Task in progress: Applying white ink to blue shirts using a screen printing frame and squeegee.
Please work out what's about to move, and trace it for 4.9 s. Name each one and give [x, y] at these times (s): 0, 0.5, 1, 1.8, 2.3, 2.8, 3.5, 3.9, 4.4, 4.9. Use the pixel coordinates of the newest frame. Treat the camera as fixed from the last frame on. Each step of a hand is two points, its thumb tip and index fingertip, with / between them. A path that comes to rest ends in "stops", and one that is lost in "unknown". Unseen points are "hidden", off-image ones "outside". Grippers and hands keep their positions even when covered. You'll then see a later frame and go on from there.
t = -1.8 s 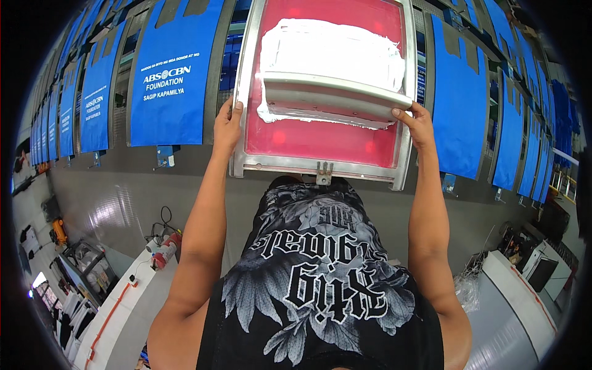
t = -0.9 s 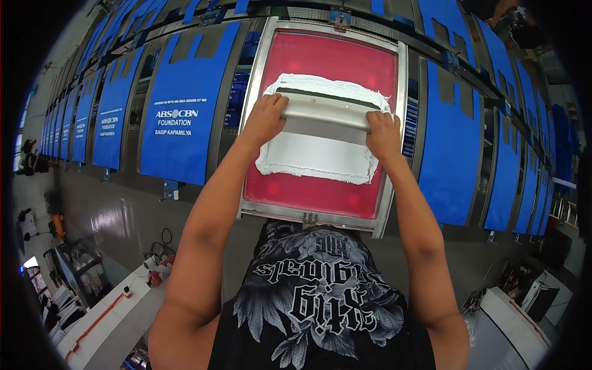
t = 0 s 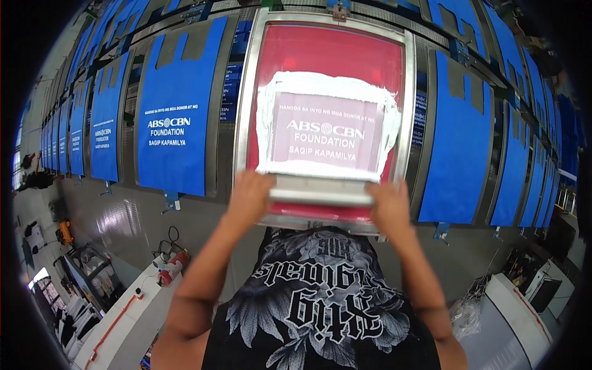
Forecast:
aluminum printing frame with red screen: [327, 116] [327, 116] [327, 116] [329, 119] [317, 115] [319, 123] [368, 140] [353, 135] [334, 120] [343, 122]
metal-handled squeegee: [321, 191] [325, 158] [320, 95] [320, 88] [297, 184] [320, 149] [374, 173] [361, 160] [339, 137] [350, 141]
left hand: [267, 193]/[274, 181] [270, 159]/[272, 146] [278, 102]/[271, 86] [318, 237]/[318, 243] [310, 223]/[306, 232] [251, 178]/[246, 177] [289, 184]/[280, 171] [276, 177]/[264, 165] [260, 148]/[250, 140] [269, 152]/[258, 143]
right hand: [378, 203]/[369, 187] [389, 170]/[378, 155] [379, 110]/[366, 95] [371, 101]/[357, 85] [342, 199]/[334, 186] [370, 168]/[371, 155] [420, 192]/[421, 182] [411, 176]/[414, 167] [390, 152]/[392, 141] [399, 155]/[400, 145]

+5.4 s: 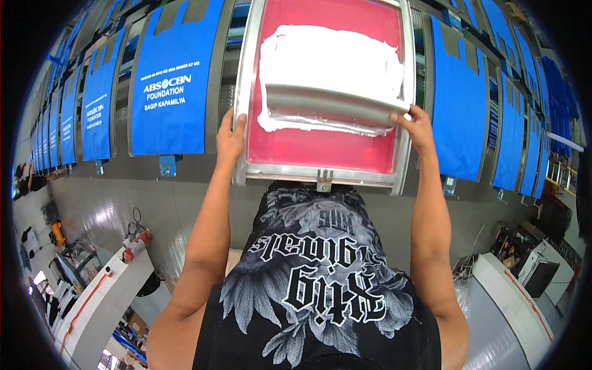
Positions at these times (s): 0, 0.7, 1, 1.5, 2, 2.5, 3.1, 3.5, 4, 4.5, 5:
aluminum printing frame with red screen: [328, 81] [322, 76] [322, 76] [322, 76] [322, 76] [322, 76] [305, 99] [326, 83] [299, 86] [292, 90] [369, 97]
metal-handled squeegee: [336, 105] [315, 68] [313, 153] [327, 70] [337, 49] [332, 51] [300, 55] [319, 58] [286, 140] [290, 116] [379, 135]
left hand: [244, 114]/[234, 107] [262, 80]/[266, 61] [254, 166]/[258, 147] [273, 73]/[271, 62] [287, 53]/[282, 45] [280, 57]/[279, 43] [292, 229]/[285, 233] [322, 210]/[318, 223] [295, 195]/[287, 212] [202, 135]/[202, 131] [273, 140]/[268, 130]
right hand: [392, 116]/[394, 108] [380, 82]/[373, 73] [383, 169]/[375, 150] [394, 88]/[383, 74] [401, 70]/[389, 57] [395, 72]/[384, 59] [369, 68]/[357, 52] [372, 76]/[355, 57] [350, 156]/[348, 137] [351, 126]/[355, 121] [429, 157]/[430, 148]

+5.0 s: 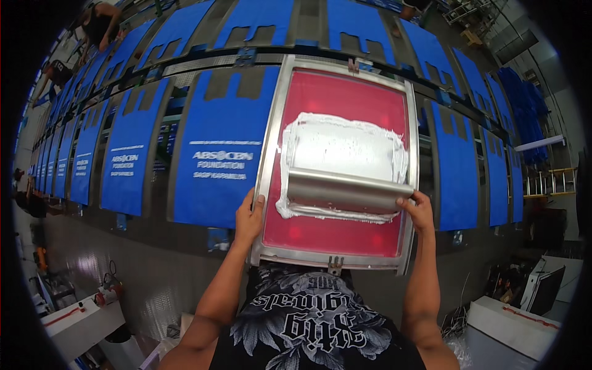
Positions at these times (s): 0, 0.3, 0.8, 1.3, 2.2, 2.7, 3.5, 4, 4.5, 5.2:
aluminum printing frame with red screen: [339, 160] [334, 165] [313, 164] [296, 150] [296, 150] [296, 150] [296, 150] [296, 150] [299, 148] [270, 157]
metal-handled squeegee: [349, 190] [343, 190] [318, 177] [300, 198] [293, 206] [295, 188] [297, 147] [294, 95] [288, 103] [258, 197]
left hand: [257, 197]/[253, 190] [259, 201]/[255, 195] [245, 184]/[242, 181] [235, 191]/[219, 173] [244, 215]/[248, 199] [236, 196]/[244, 179] [250, 147]/[253, 135] [253, 148]/[241, 132] [293, 253]/[290, 267] [263, 252]/[257, 268]
right hand: [395, 200]/[395, 193] [391, 196]/[391, 190] [364, 185]/[364, 177] [358, 207]/[355, 197] [354, 218]/[343, 200] [361, 199]/[347, 183] [354, 162]/[343, 146] [352, 104]/[340, 94] [331, 109]/[321, 99] [316, 207]/[317, 190]

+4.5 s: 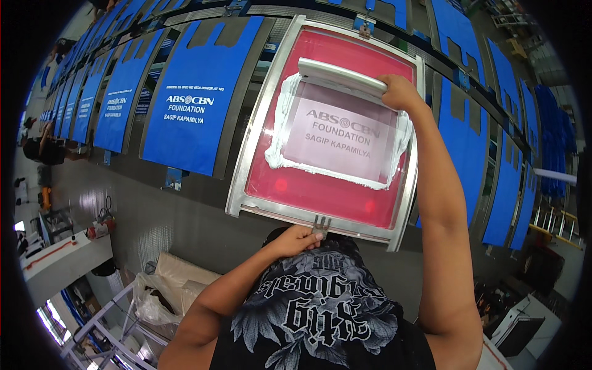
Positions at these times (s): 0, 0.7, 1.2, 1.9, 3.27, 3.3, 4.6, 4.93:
aluminum printing frame with red screen: [340, 123] [310, 127] [309, 129] [366, 144] [352, 122] stops
metal-handled squeegee: [343, 80] [297, 173] [303, 150] [374, 181] [369, 189] [365, 189] [359, 116] [356, 133]
left hand: [322, 234]/[316, 246] [292, 227]/[283, 241] [217, 156]/[214, 148] [283, 182]/[278, 170] [299, 176]/[284, 155] [307, 183]/[293, 159] [313, 111]/[311, 99] [306, 126]/[313, 116]
right hand: [388, 97]/[378, 84] [355, 194]/[358, 177] [355, 169]/[359, 158] [421, 203]/[424, 192] [416, 206]/[418, 192] [416, 212]/[417, 198] [411, 136]/[403, 121] [404, 159]/[398, 143]

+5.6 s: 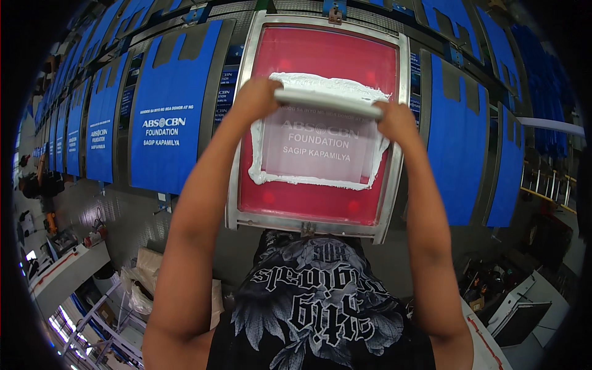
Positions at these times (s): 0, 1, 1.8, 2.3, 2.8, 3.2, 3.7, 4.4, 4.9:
aluminum printing frame with red screen: [320, 120] [312, 141] [311, 134] [348, 140] [409, 177] [339, 148] [317, 120] stops
metal-handled squeegee: [327, 103] [300, 116] [309, 185] [359, 189] [411, 230] [342, 194] [315, 141] [315, 158] [307, 172]
left hand: [282, 103]/[280, 93] [301, 257]/[299, 266] [293, 242]/[280, 243] [253, 203]/[247, 189] [303, 221]/[298, 196] [245, 203]/[241, 191] [226, 157]/[225, 149] [233, 159]/[231, 151] [259, 168]/[258, 157]
right hand: [383, 123]/[374, 108] [348, 129]/[334, 112] [362, 204]/[367, 191] [407, 213]/[412, 200] [440, 270]/[448, 258] [390, 211]/[394, 199] [368, 156]/[373, 148] [365, 166]/[368, 154] [369, 191]/[362, 175]

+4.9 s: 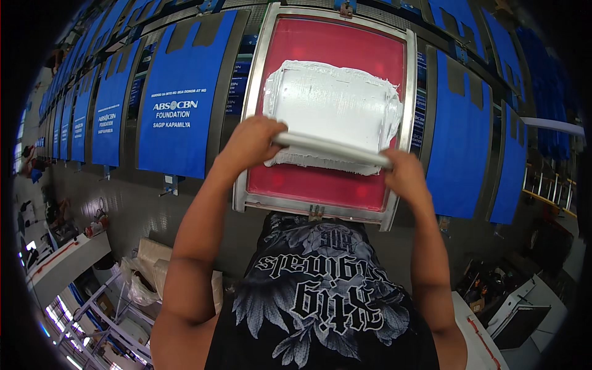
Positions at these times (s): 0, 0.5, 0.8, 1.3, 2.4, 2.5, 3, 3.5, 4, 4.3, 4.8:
aluminum printing frame with red screen: [328, 109] [328, 109] [328, 109] [328, 109] [328, 109] [328, 109] [331, 116] [328, 106] [323, 105] [321, 107] [382, 119]
metal-handled squeegee: [331, 149] [328, 166] [334, 109] [332, 136] [344, 54] [345, 58] [324, 71] [319, 186] [341, 143] [349, 141] [419, 167]
left hand: [282, 144]/[283, 132] [270, 174]/[278, 156] [287, 109]/[290, 97] [279, 137]/[286, 123] [301, 100]/[284, 88] [307, 160]/[298, 158] [319, 234]/[312, 246] [321, 221]/[309, 235] [262, 160]/[256, 162] [240, 147]/[236, 141] [313, 165]/[300, 154]
right hand: [391, 171]/[383, 155] [387, 182]/[380, 165] [389, 130]/[382, 113] [387, 156]/[378, 139] [402, 78]/[396, 64] [402, 80]/[395, 65] [371, 84]/[360, 67] [353, 200]/[344, 186] [389, 159]/[390, 146] [398, 154]/[395, 140] [466, 187]/[465, 173]

